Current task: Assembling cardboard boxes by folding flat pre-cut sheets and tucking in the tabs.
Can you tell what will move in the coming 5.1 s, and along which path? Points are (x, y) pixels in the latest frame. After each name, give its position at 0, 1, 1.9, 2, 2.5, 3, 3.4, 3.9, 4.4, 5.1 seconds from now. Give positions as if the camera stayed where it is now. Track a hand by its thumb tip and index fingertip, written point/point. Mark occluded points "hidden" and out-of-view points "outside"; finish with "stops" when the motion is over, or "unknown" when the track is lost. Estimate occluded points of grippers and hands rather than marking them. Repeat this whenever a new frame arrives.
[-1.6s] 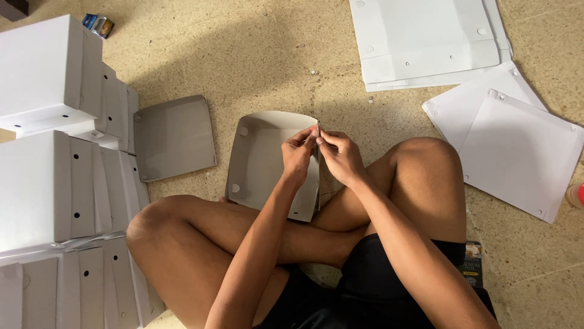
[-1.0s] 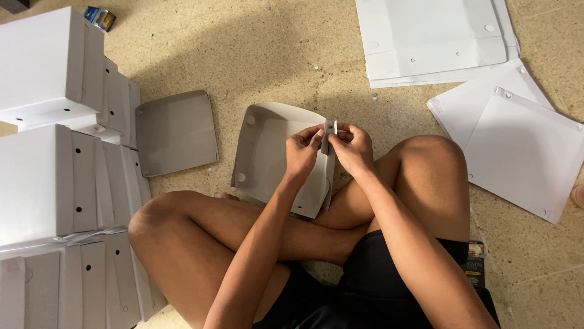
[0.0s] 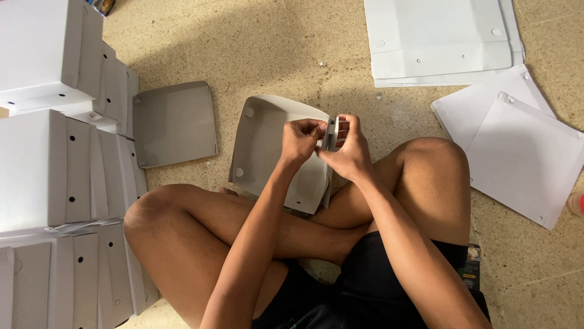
deep cardboard box base, grey inside: (278, 153) (278, 155) (278, 155) (278, 159) (278, 156) (292, 133) (269, 125) (268, 129) stops
left hand: (327, 125)/(326, 125) (324, 127)/(331, 118) (324, 129)/(331, 120) (324, 130)/(331, 122) (322, 132)/(330, 124) (290, 203)/(296, 184) (304, 175)/(301, 173) (308, 165)/(308, 143) (300, 152)/(295, 139) (307, 153)/(306, 147)
right hand: (313, 147)/(337, 117) (326, 138)/(336, 131) (336, 136)/(341, 137) (337, 136)/(342, 139) (336, 135)/(348, 125) (350, 129)/(350, 138) (311, 141)/(315, 158) (320, 155)/(321, 147) (315, 153)/(314, 141) (312, 152)/(316, 140)

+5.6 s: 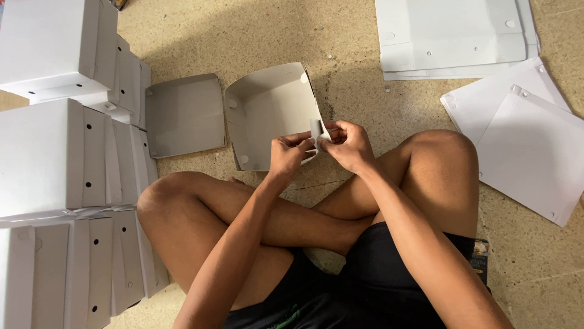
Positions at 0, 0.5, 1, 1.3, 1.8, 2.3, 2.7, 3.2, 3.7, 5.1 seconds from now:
deep cardboard box base, grey inside: (272, 117) (271, 119) (272, 118) (274, 120) (289, 123) (294, 122) (297, 126) (298, 125) (297, 114) (303, 102)
shallow white cardboard lid, grey inside: (185, 116) (185, 116) (185, 116) (185, 116) (185, 116) (185, 116) (185, 116) (185, 116) (185, 116) (212, 65)
left hand: (311, 141)/(310, 134) (312, 144)/(309, 135) (310, 141)/(308, 131) (318, 137)/(314, 129) (296, 132)/(296, 116) (267, 122)/(235, 116) (250, 107)/(256, 95) (250, 101)/(230, 100) (282, 170)/(259, 139) (185, 100)/(178, 98)
right hand: (318, 144)/(323, 129) (316, 145)/(322, 131) (322, 141)/(323, 132) (319, 136)/(320, 127) (330, 146)/(336, 136) (319, 114)/(342, 102) (318, 84)/(306, 77) (299, 101)/(328, 59) (338, 146)/(328, 121) (341, 142)/(345, 139)

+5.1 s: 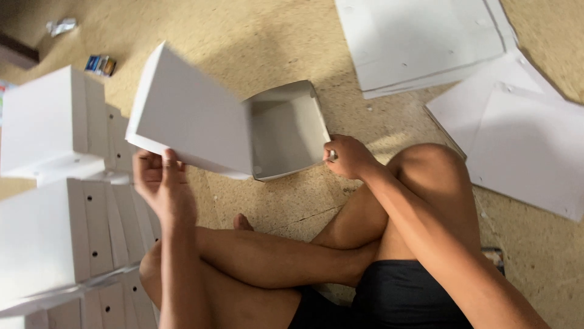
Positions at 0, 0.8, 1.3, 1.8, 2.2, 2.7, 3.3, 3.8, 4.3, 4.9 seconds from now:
deep cardboard box base, grey inside: (285, 131) (274, 142) (282, 140) (291, 151) (299, 157) (301, 145) (294, 156) stops
shallow white cardboard lid, grey inside: (190, 113) (258, 140) (306, 82) (264, 125) (271, 139) (286, 113) (266, 145) (280, 138) (279, 138) (273, 137)
left hand: (165, 153)/(158, 152) (229, 149)/(244, 149) (278, 174)/(243, 144) (285, 188)/(247, 150) (279, 175)/(239, 149) (286, 187)/(272, 157) (281, 180)/(261, 158) (275, 181)/(246, 143) (264, 172)/(247, 147) (261, 176)/(234, 155)
right hand: (328, 164)/(330, 161) (305, 156)/(300, 137) (354, 109)/(356, 87) (315, 111)/(304, 97) (327, 158)/(323, 134) (336, 105)/(332, 96) (317, 163)/(316, 139) (326, 170)/(324, 145) (315, 176)/(301, 152) (311, 170)/(302, 141)

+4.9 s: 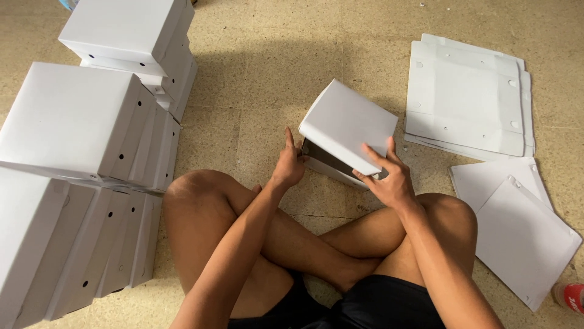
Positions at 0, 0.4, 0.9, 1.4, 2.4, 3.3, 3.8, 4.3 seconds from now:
deep cardboard box base, grey inside: (344, 154) (344, 152) (344, 154) (342, 151) (335, 142) (325, 137) (330, 132) (332, 132)
shallow white cardboard lid, grey inside: (349, 128) (346, 132) (347, 131) (346, 134) (342, 123) (334, 116) (340, 118) (343, 117)
left hand: (303, 159)/(287, 129) (299, 152)/(298, 126) (304, 156)/(291, 125) (300, 150)/(299, 120) (320, 162)/(304, 115) (337, 169)/(347, 153) (342, 172)/(364, 157) (344, 174)/(363, 160)
right hand: (356, 173)/(363, 145) (353, 179)/(354, 154) (356, 177)/(360, 151) (356, 186)/(352, 162) (355, 179)/(353, 153) (346, 173)/(374, 138) (352, 175)/(360, 155) (352, 172)/(355, 170)

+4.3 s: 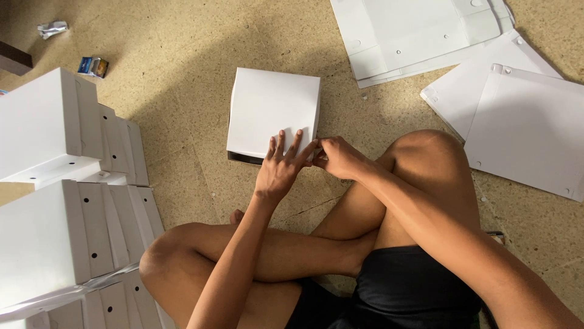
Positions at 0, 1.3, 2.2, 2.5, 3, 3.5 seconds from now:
deep cardboard box base, grey inside: (272, 133) (273, 140) (274, 139) (271, 137) (275, 135) (287, 159)
shallow white cardboard lid, grey inside: (274, 113) (273, 121) (271, 120) (268, 119) (272, 117) (284, 145)
left hand: (307, 164)/(316, 143) (230, 143)/(230, 146) (239, 152)/(240, 162) (238, 152)/(237, 161) (242, 153)/(239, 161) (244, 155)/(242, 172)
right hand: (311, 161)/(315, 155) (301, 172)/(299, 127) (316, 158)/(306, 124) (316, 160)/(313, 122) (310, 153)/(318, 147) (317, 147)/(339, 168)

